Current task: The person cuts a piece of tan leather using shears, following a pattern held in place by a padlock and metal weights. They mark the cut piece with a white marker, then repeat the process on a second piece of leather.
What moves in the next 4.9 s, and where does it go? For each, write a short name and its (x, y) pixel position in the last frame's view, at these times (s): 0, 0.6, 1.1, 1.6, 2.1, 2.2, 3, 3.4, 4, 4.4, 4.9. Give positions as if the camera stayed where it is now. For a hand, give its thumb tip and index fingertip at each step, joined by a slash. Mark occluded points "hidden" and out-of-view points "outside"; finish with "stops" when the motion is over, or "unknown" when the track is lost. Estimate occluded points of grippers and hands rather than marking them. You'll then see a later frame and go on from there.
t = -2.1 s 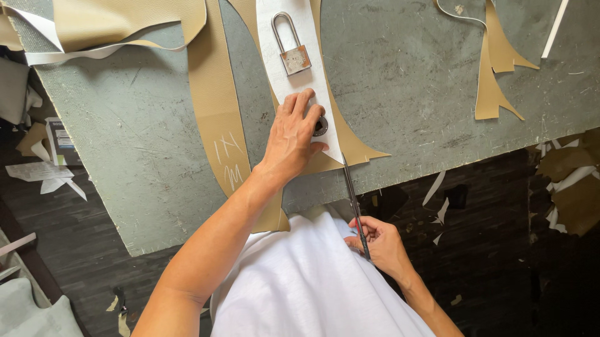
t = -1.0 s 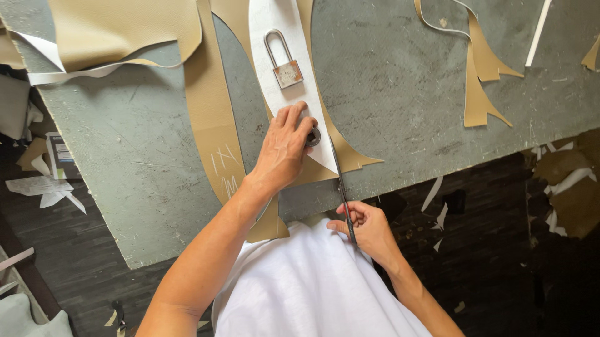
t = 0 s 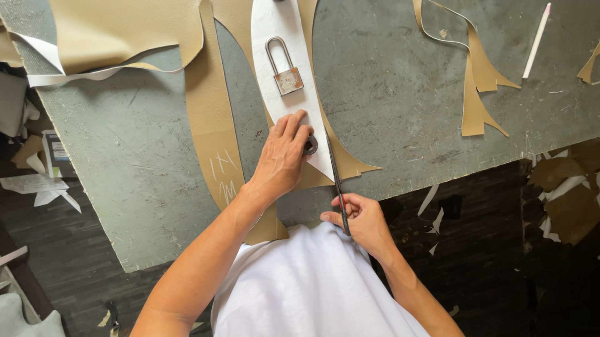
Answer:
black and red shears: (338, 190) (337, 177) (337, 166) (332, 152) (328, 137) (330, 137) (330, 134) (328, 133) (328, 129) (325, 121) (323, 110)
left hand: (307, 157)/(311, 134) (308, 154)/(310, 130) (306, 152)/(310, 127) (302, 151)/(309, 124) (303, 149)/(307, 122) (302, 148)/(307, 121) (299, 149)/(306, 120) (299, 149)/(306, 120) (298, 149)/(306, 118) (300, 149)/(304, 119) (281, 70)/(272, 33)
right hand: (325, 219)/(333, 210) (322, 202)/(331, 194) (320, 191)/(328, 185) (317, 179)/(324, 172) (314, 165)/(322, 159) (314, 163)/(322, 157) (312, 161)/(321, 153) (314, 160)/(320, 155) (312, 154)/(319, 149) (310, 145)/(317, 143) (308, 135)/(319, 136)

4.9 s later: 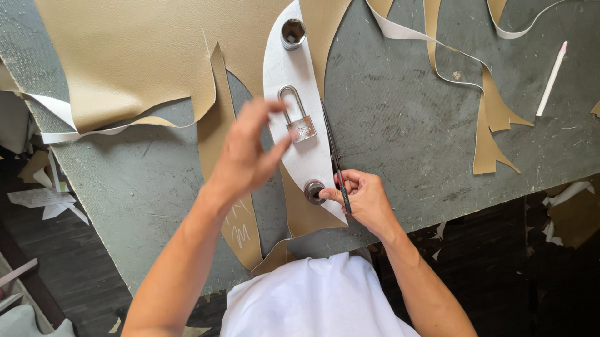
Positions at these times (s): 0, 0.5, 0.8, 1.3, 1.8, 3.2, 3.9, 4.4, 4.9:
black and red shears: (337, 165) (335, 145) (331, 128) (328, 116) (329, 112) (321, 65) (332, 90) (346, 149) (349, 162)
left hand: (295, 139)/(285, 103) (307, 56)/(304, 18) (309, 47)/(299, 22) (305, 44)/(296, 21) (304, 43)/(295, 17) (303, 37)/(294, 12) (310, 34)/(299, 12) (311, 37)/(303, 8) (310, 47)/(307, 7)
right hand: (321, 193)/(332, 189) (318, 175)/(327, 172) (314, 161)/(324, 157) (310, 148)/(320, 146) (311, 136)/(322, 137) (301, 94)/(314, 99) (314, 119)/(327, 120) (333, 181)/(340, 176) (339, 196)/(347, 192)

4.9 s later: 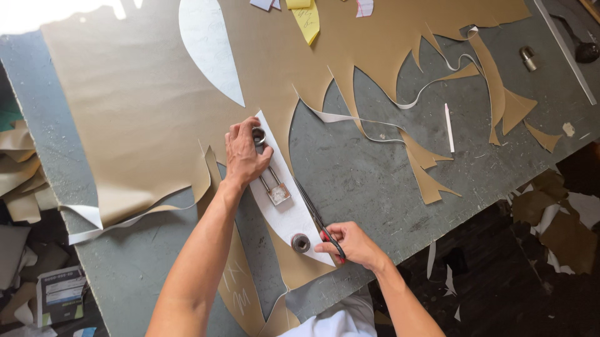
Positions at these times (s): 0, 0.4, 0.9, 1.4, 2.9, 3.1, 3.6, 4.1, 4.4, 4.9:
black and red shears: (317, 219) (354, 244) (346, 279) (378, 252) (375, 281) (376, 282) (373, 282) (370, 285) (387, 290) (385, 294)
left hand: (266, 147)/(258, 125) (267, 146)/(249, 124) (316, 258)/(295, 232) (309, 260)/(295, 232) (303, 253)/(296, 237) (302, 250)/(296, 234) (302, 249)/(295, 234) (323, 243)/(302, 240) (328, 246)/(308, 246) (326, 255)/(311, 251)
right hand: (316, 249)/(323, 245) (347, 273)/(351, 268) (353, 314)/(354, 304) (376, 279)/(375, 273) (402, 310)/(393, 293) (401, 313)/(394, 293) (397, 314)/(394, 296) (387, 312)/(384, 297) (378, 309)/(375, 296) (370, 309)/(377, 298)

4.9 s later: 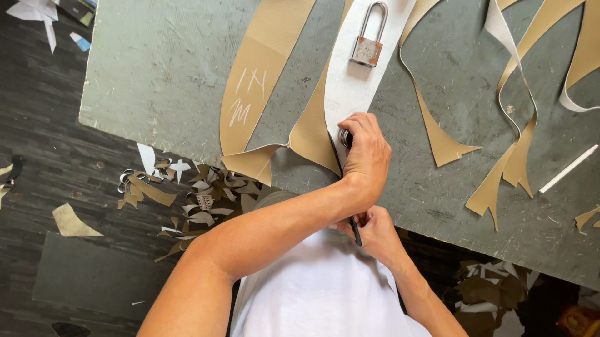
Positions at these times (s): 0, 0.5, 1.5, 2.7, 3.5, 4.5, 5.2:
black and red shears: (355, 227) (351, 226) (334, 197) (331, 116) (334, 105) (339, 72) (348, 42)
left hand: (356, 145)/(349, 126) (361, 153)/(358, 134) (299, 153)/(305, 144) (295, 151)/(302, 134) (286, 144)/(287, 130) (269, 139)/(271, 125) (242, 115)/(246, 101)
right hand: (332, 223)/(344, 223) (326, 220)/(336, 217) (311, 203)/(320, 201) (298, 153)/(306, 155) (303, 125)/(309, 129) (306, 86)/(312, 94) (313, 47)/(316, 61)

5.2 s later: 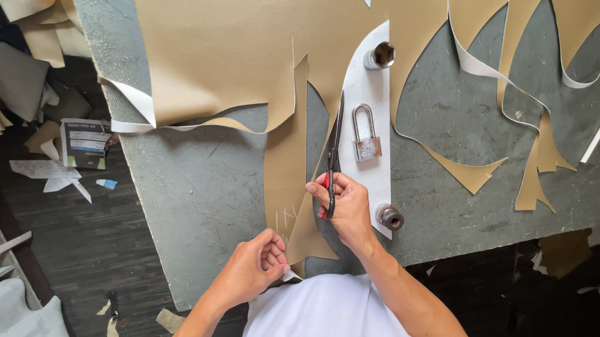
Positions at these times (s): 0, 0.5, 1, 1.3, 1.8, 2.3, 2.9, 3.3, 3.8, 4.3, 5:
black and red shears: (333, 157) (333, 142) (334, 137) (342, 135) (345, 143) (342, 143) (341, 140) (338, 127) (337, 110) (338, 96) (338, 66)
large tan leather sheet: (253, 47) (257, 43) (261, 39) outside stops
left hand: (286, 268)/(281, 253) (268, 257)/(264, 244) (262, 251)/(258, 239) (276, 212)/(273, 196) (352, 32)/(354, 25) (347, 47)/(335, 36) (344, 51)/(333, 39) (341, 46)/(330, 38) (322, 15)/(319, 13) (282, 2)/outside outside
right hand: (309, 185)/(315, 185) (310, 170)/(315, 170) (307, 163)/(314, 164) (315, 160)/(321, 161) (318, 166)/(325, 170) (319, 169)/(324, 170) (316, 165)/(322, 169) (313, 149)/(318, 156) (312, 126)/(313, 135) (313, 107)/(311, 122) (318, 68)/(308, 90)

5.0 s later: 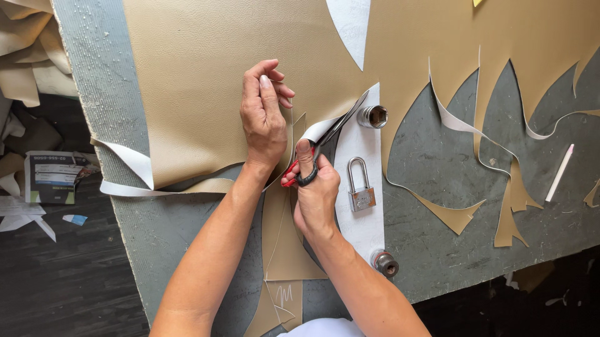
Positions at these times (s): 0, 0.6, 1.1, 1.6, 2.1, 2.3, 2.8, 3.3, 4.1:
black and red shears: (325, 139) (329, 126) (356, 123) (345, 287) (425, 241) (462, 204) (472, 189) stops
dark metal socket weight: (385, 264) (385, 264) (385, 264) (385, 264) (437, 221) (480, 191) (487, 168) stops
shiny chrome socket weight: (373, 117) (373, 117) (373, 117) (373, 117) (346, 166) (372, 182) (450, 177) stops
white leaf-shaped pattern: (360, 183) (360, 183) (360, 183) (360, 183) (360, 183) (360, 183) (360, 183) (330, 172) (291, 254)
white marker pencil: (560, 173) (560, 173) (560, 173) (560, 173) (560, 173) (560, 173) (561, 177) (546, 172) (387, 279)
left hand: (265, 81)/(277, 64) (265, 79)/(276, 63) (267, 79)/(278, 64) (350, 118)/(344, 93) (368, 173)/(367, 153) (399, 186)/(394, 168) (388, 214)/(377, 210) (335, 223)/(330, 214) (352, 255)/(334, 234)
right hand: (306, 147)/(296, 160) (308, 131)/(297, 147) (331, 123)/(318, 134) (335, 323)/(347, 310) (412, 267)/(422, 253) (443, 231)/(466, 220) (517, 186)/(529, 174) (536, 168)/(540, 155) (363, 262)/(352, 261)

